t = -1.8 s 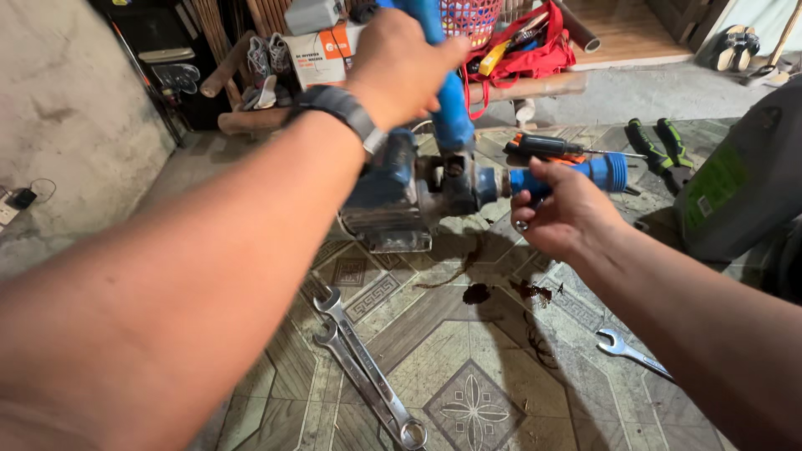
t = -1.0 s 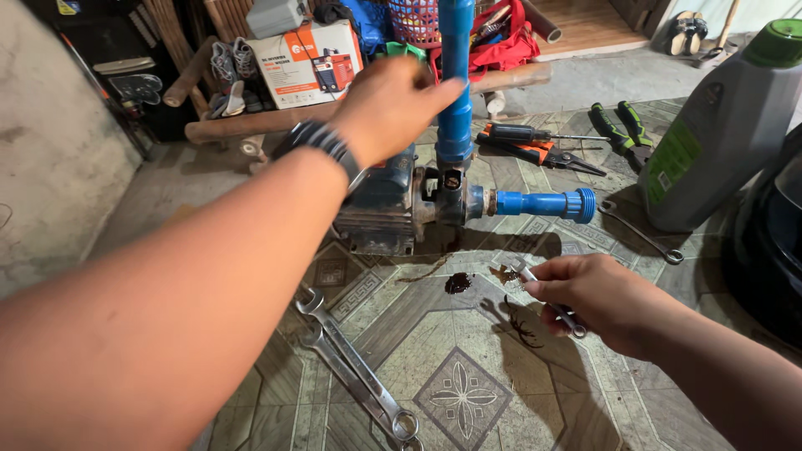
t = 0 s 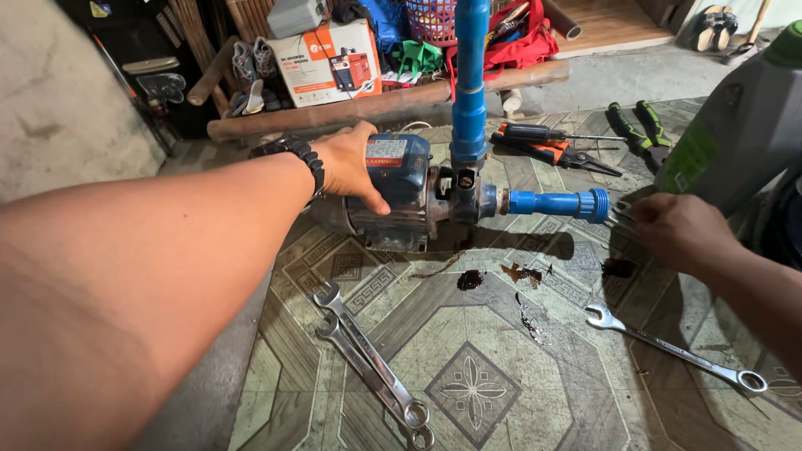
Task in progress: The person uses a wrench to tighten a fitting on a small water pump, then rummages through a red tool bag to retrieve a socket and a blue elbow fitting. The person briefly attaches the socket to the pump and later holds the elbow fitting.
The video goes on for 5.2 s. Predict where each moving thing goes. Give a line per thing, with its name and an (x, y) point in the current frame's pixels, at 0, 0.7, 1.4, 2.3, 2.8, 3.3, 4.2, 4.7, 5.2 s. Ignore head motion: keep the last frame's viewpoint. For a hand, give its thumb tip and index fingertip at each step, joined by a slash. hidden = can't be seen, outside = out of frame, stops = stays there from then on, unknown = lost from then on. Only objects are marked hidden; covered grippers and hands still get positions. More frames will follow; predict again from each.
blue water pump with pipes: (411, 188) (387, 196) (389, 200) (399, 197) (389, 206) (388, 200) stops
small combination wrench: (629, 225) (602, 233) stops
larger silver combination wrench: (677, 350) (621, 352) (579, 307) (504, 222) (428, 224) (430, 216) (425, 220) (423, 224) (429, 221)
left hand: (381, 214)/(370, 131) (380, 220)/(338, 146) (388, 221)/(346, 143) (410, 213)/(350, 145) (411, 216)/(353, 152) stops
right hand: (640, 223)/(634, 209) (662, 368)/(665, 364) (613, 315)/(631, 316) (511, 206)/(498, 225) (461, 218)/(464, 225) (462, 201)/(453, 216) (449, 205)/(445, 218) (457, 200)/(442, 218) (448, 199)/(443, 216)

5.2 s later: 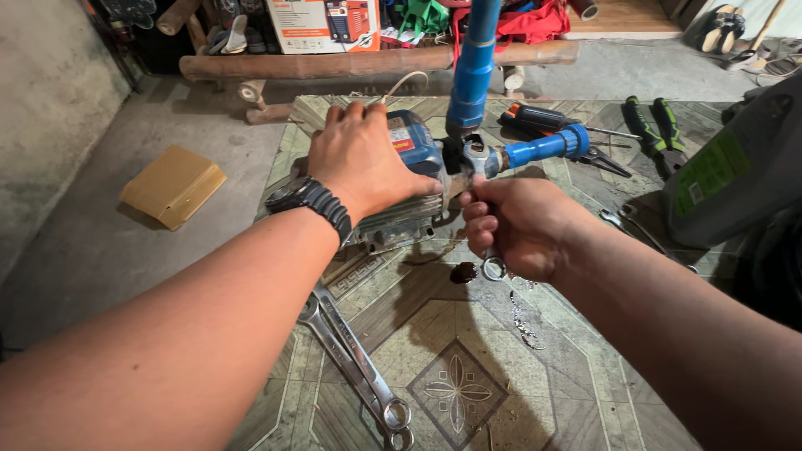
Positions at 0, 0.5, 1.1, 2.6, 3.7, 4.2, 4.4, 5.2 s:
larger silver combination wrench: (484, 209) (489, 209) (504, 212) (516, 201) (530, 204) (520, 203) (523, 203) (536, 193)
right hand: (475, 178)/(470, 197) (479, 175)/(486, 195) (491, 171)/(499, 195) (503, 173)/(500, 191) (519, 186)/(514, 207) (502, 176)/(505, 208) (503, 176)/(506, 204) (513, 168)/(514, 197)

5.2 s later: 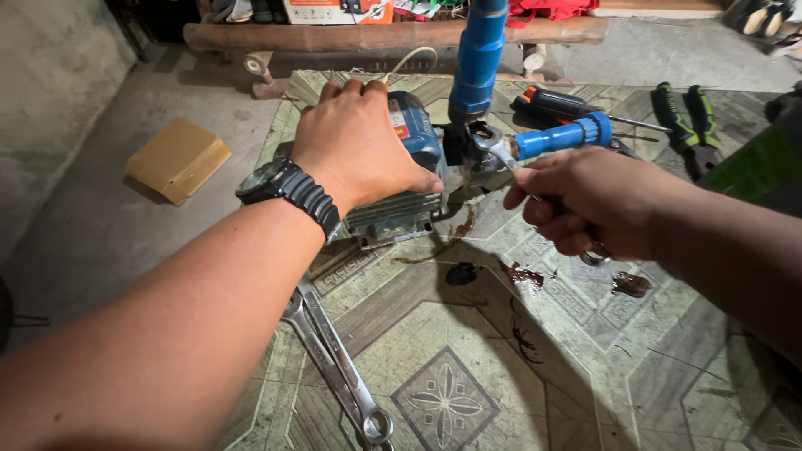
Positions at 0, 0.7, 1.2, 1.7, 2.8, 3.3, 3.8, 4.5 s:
larger silver combination wrench: (541, 198) (546, 188) (541, 196) (533, 199) (583, 241) (619, 272) (641, 262) (588, 227)
left hand: (431, 187)/(377, 102) (433, 188)/(377, 99) (434, 187)/(379, 102) (437, 188)/(377, 103) (436, 185)/(380, 110) (442, 185)/(384, 96) (449, 186)/(389, 86) (447, 192)/(386, 98)
right hand: (516, 169)/(516, 201) (523, 175)/(521, 209) (521, 170)/(505, 202) (515, 175)/(500, 201) (586, 232)/(565, 239) (582, 262)/(580, 276) (591, 267)/(597, 264) (581, 233)/(573, 223)

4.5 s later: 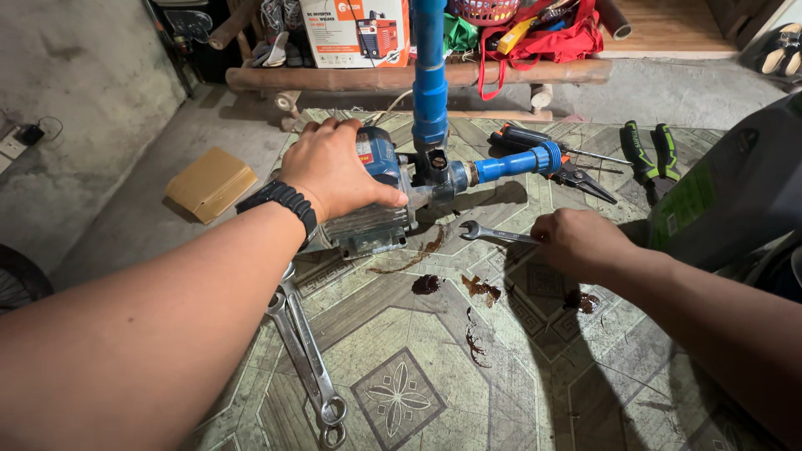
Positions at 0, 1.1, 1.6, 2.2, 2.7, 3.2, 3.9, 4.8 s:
blue water pump with pipes: (378, 184) (379, 187) (367, 181) (361, 190) (352, 200) (334, 204) (264, 168) (264, 168)
larger silver combination wrench: (526, 239) (495, 251) (495, 251) (495, 251) (495, 251) (495, 251) hidden hidden
left hand: (400, 203)/(356, 126) (403, 202)/(358, 120) (398, 199)/(357, 126) (395, 200)/(355, 131) (386, 193)/(357, 133) (367, 243)/(339, 167) (282, 182)/(275, 128) (317, 139)/(324, 103)
right hand: (539, 250)/(535, 241) (510, 263)/(505, 256) (455, 288)/(482, 315) (439, 334)/(456, 325) (419, 294)/(439, 275) (405, 255)/(409, 240) (287, 161)/(305, 159) (315, 134)/(339, 136)

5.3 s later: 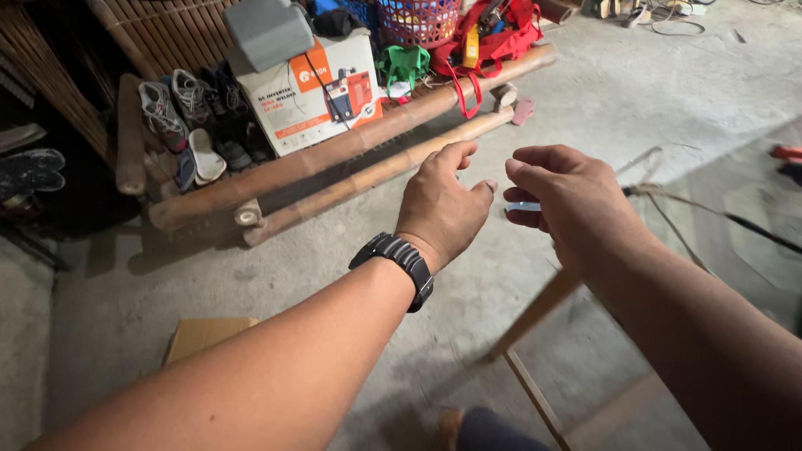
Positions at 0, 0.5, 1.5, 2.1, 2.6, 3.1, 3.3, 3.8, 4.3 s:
red fabric tool bag: (489, 38) (489, 38) (489, 38) (487, 81) (484, 79) (524, 35) (558, 25) (681, 25) outside
clear tool blister pack with green card: hidden hidden (515, 3) (515, 3) (504, 2) outside outside outside outside
left hand: (491, 184)/(473, 143) (449, 72)/(442, 50) (521, 31)/(513, 47) (422, 118)/(419, 126) (426, 72)/(420, 88) (479, 30)/(472, 23) outside outside outside
right hand: (514, 164)/(513, 163) (462, 66)/(462, 74) (563, 7)/(560, 18) (531, 31)/(545, 28) (540, 71)/(537, 68) outside outside outside outside

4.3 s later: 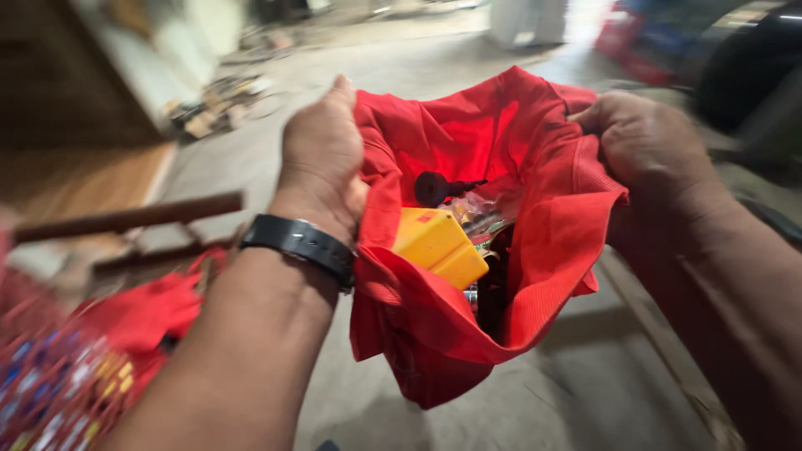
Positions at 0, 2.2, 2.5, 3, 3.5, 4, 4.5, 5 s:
red fabric tool bag: (476, 232) outside outside outside outside outside outside hidden
clear tool blister pack with green card: (476, 213) hidden hidden hidden outside outside outside outside
left hand: (337, 76)/(365, 94) outside outside (744, 111)/(692, 110) unknown
right hand: (585, 134)/(565, 125) outside outside outside outside outside outside outside

